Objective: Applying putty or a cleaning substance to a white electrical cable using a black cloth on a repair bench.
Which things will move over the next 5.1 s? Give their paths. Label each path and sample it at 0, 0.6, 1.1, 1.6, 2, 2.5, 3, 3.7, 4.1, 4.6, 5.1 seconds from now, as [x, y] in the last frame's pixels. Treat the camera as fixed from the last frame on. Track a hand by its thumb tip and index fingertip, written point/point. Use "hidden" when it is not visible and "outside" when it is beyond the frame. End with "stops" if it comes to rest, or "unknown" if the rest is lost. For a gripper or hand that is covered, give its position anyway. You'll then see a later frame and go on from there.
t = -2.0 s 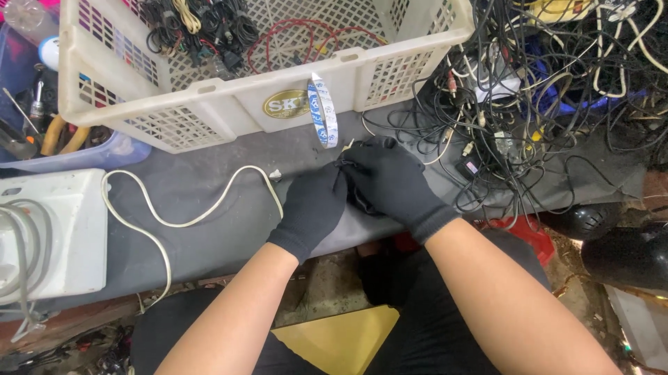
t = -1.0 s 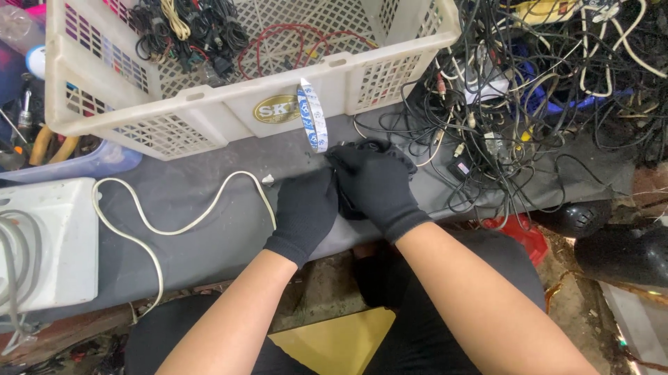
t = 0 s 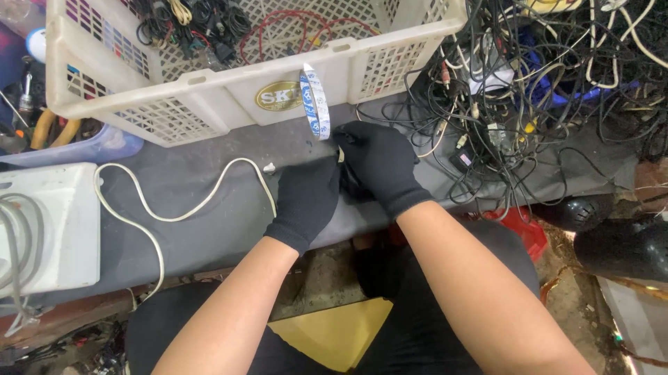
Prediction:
black cloth: [353, 182] [355, 181] [356, 175] [369, 149] [360, 174] [360, 175] [353, 173] [362, 177] [355, 177] [353, 177] [356, 164]
left hand: [339, 182]/[332, 173] [338, 174]/[327, 174] [340, 185]/[336, 165] [340, 168]/[334, 163] [341, 172]/[337, 161] [340, 170]/[335, 158] [336, 175]/[334, 159] [345, 175]/[333, 161] [343, 175]/[333, 162] [338, 171]/[335, 157] [339, 172]/[336, 160]
right hand: [340, 136]/[342, 128] [339, 148]/[339, 142] [341, 127]/[343, 118] [376, 92]/[373, 99] [344, 128]/[341, 129] [345, 138]/[340, 132] [336, 125]/[341, 133] [350, 140]/[345, 133] [346, 123]/[346, 128] [347, 129]/[347, 130] [365, 115]/[355, 122]

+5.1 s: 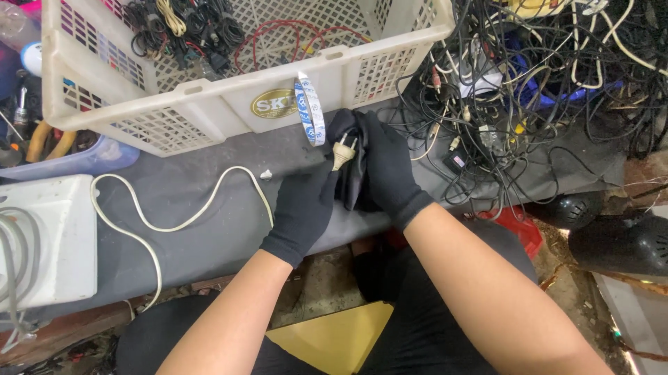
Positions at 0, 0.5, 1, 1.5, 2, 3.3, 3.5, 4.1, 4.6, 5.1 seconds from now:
black cloth: [354, 167] [358, 149] [353, 164] [339, 174] [342, 166] [350, 166] [345, 171] [345, 164] [345, 170] [347, 171]
right hand: [362, 118]/[352, 126] [324, 144]/[337, 137] [352, 124]/[340, 129] [335, 132]/[334, 135] [334, 129]/[336, 133] [358, 140]/[364, 133] [344, 158]/[356, 134] [342, 124]/[352, 131] [342, 124]/[338, 130] [340, 115]/[340, 121]

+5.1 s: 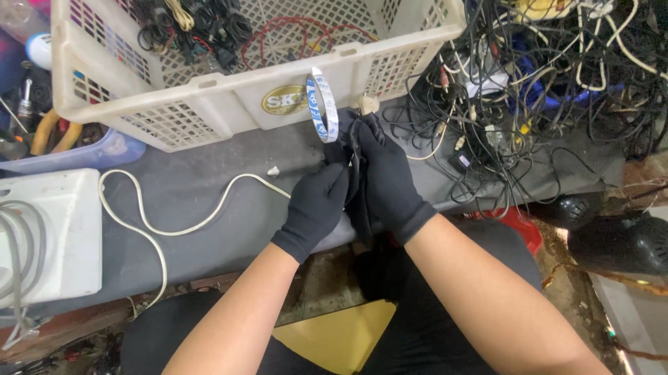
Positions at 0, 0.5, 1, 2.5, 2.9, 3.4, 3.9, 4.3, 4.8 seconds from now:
white power cable with plug: [262, 180] [264, 186] [263, 183] [272, 165] [253, 167] [216, 178] [215, 172] [197, 154] [208, 166]
black cloth: [356, 169] [355, 169] [347, 166] [360, 158] [328, 180] [235, 180] [252, 196] [245, 188] [244, 191]
left hand: [346, 175]/[344, 170] [340, 179]/[339, 170] [333, 178]/[338, 178] [353, 182]/[354, 183] [292, 188]/[293, 172] [208, 165]/[224, 150] [184, 150]/[204, 149] [215, 154]/[227, 161] [179, 142]/[198, 151]
right hand: [350, 113]/[349, 118] [347, 124]/[348, 125] [342, 143]/[347, 140] [373, 148]/[377, 131] [330, 182]/[322, 164] [210, 184]/[229, 196] [231, 178]/[224, 176] [232, 175]/[227, 174] [230, 170]/[225, 175]

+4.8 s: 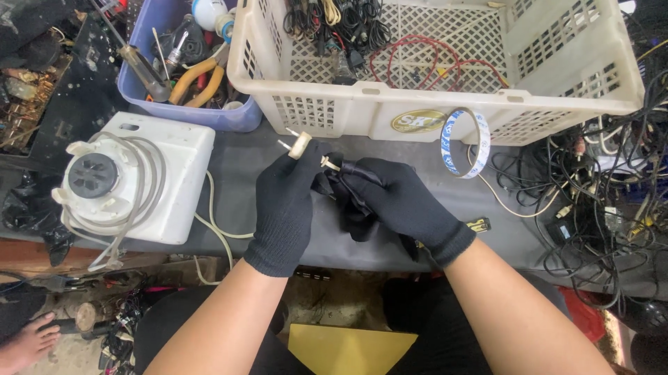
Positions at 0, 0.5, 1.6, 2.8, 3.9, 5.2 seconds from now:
white power cable with plug: [332, 165] [312, 159] [319, 145] [336, 157] [341, 157] [327, 167]
left hand: [321, 136]/[325, 146] [267, 114]/[282, 115] [218, 114]/[248, 101] [320, 146]/[315, 128] [332, 143]/[327, 137] [309, 148]/[321, 156]
right hand: [351, 174]/[340, 176] [349, 175]/[338, 178] [369, 164]/[377, 183] [364, 183]/[352, 179] [374, 149]/[344, 157] [343, 173]/[336, 171]

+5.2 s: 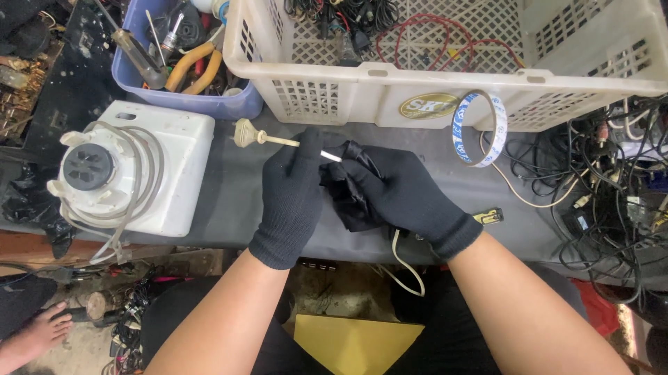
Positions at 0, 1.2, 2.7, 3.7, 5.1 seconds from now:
white power cable with plug: [331, 156] [313, 147] [277, 116] [271, 156] [309, 178]
black cloth: [353, 189] [356, 193] [348, 173] [338, 195] [347, 190]
left hand: [312, 136]/[324, 145] [234, 95]/[253, 96] [248, 128]/[242, 79] [227, 121]/[240, 161] [181, 128]/[203, 183]
right hand: [348, 162]/[340, 160] [369, 167]/[358, 171] [342, 126]/[347, 148] [316, 171]/[319, 180] [341, 163]/[335, 163]

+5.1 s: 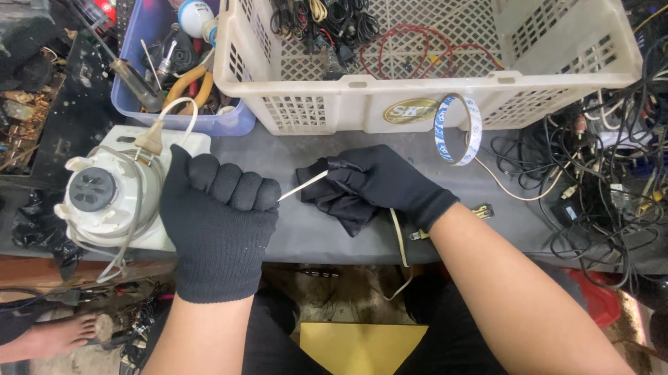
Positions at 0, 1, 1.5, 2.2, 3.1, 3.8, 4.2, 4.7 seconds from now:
white power cable with plug: [301, 187] [290, 162] [282, 141] [272, 130] [284, 143] [277, 138] [274, 137] [282, 143]
black cloth: [339, 197] [357, 183] [346, 192] [347, 189] [345, 188] [348, 188] [354, 184] [346, 191]
left hand: [178, 148]/[200, 198] [330, 147]/[331, 148] [310, 140]/[309, 163] [291, 116]/[305, 99] [316, 135]/[323, 141] [302, 123]/[311, 127] [299, 120]/[310, 127] [313, 139]/[315, 148]
right hand: [332, 171]/[327, 171] [360, 134]/[340, 144] [349, 173]/[337, 163] [349, 167]/[336, 167] [349, 162]/[343, 156] [360, 167]/[345, 168] [365, 153]/[346, 163] [352, 165]/[337, 159]

